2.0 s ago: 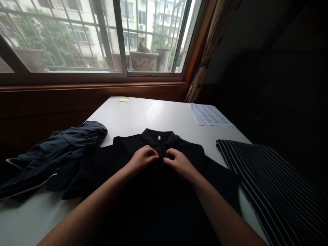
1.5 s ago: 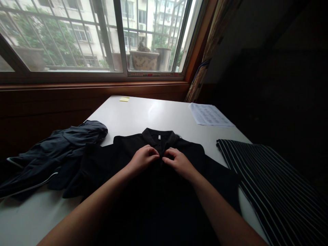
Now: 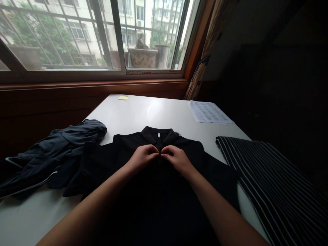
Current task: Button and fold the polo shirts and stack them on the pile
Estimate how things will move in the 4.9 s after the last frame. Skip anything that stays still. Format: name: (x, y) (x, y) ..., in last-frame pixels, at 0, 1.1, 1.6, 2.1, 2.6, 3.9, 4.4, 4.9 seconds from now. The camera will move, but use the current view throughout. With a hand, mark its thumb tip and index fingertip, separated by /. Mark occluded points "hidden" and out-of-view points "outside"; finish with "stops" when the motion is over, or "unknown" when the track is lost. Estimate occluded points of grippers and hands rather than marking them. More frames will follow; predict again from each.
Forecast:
left hand: (159, 155)/(159, 155) (158, 155)/(157, 154) (156, 155)/(155, 153) (157, 154)/(157, 151) (159, 153)/(158, 153) (158, 152)/(156, 149) (159, 156)/(158, 151) (157, 155)/(155, 152)

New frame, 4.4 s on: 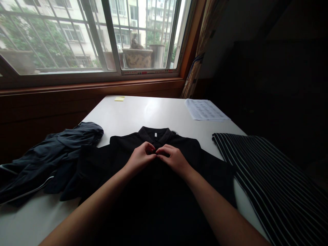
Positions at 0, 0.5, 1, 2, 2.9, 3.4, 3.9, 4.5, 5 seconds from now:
left hand: (156, 155)/(154, 150) (154, 155)/(152, 152) (152, 155)/(148, 153) (151, 154)/(149, 153) (153, 155)/(155, 155) stops
right hand: (159, 156)/(156, 155) (158, 157)/(158, 155) (157, 155)/(157, 156) (158, 155)/(158, 157) (166, 150)/(164, 149) stops

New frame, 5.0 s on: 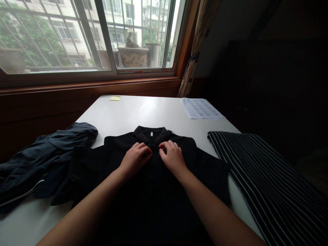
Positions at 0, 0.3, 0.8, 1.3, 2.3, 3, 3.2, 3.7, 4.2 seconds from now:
left hand: (150, 155)/(151, 155) (150, 155)/(150, 156) (149, 155)/(149, 156) (149, 155)/(150, 156) (150, 154)/(151, 155) (150, 154)/(152, 154) (150, 154)/(151, 155) (148, 151)/(151, 147) (149, 152)/(154, 147)

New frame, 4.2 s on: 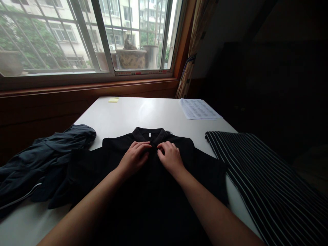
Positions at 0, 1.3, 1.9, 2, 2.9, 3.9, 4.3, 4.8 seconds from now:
black polo shirt: (149, 189) (150, 189) (150, 191) (150, 191) (146, 190) (149, 180) stops
left hand: (147, 153)/(152, 148) (147, 151)/(150, 148) (147, 143)/(150, 143) (148, 143)/(150, 143) (145, 144)/(146, 146) (148, 143)/(149, 143) (149, 147)/(151, 142) (148, 146)/(149, 144)
right hand: (160, 150)/(158, 149) (162, 147)/(159, 146) (162, 148)/(159, 147) (162, 148)/(159, 147) (158, 143)/(154, 143) (155, 144)/(151, 143) stops

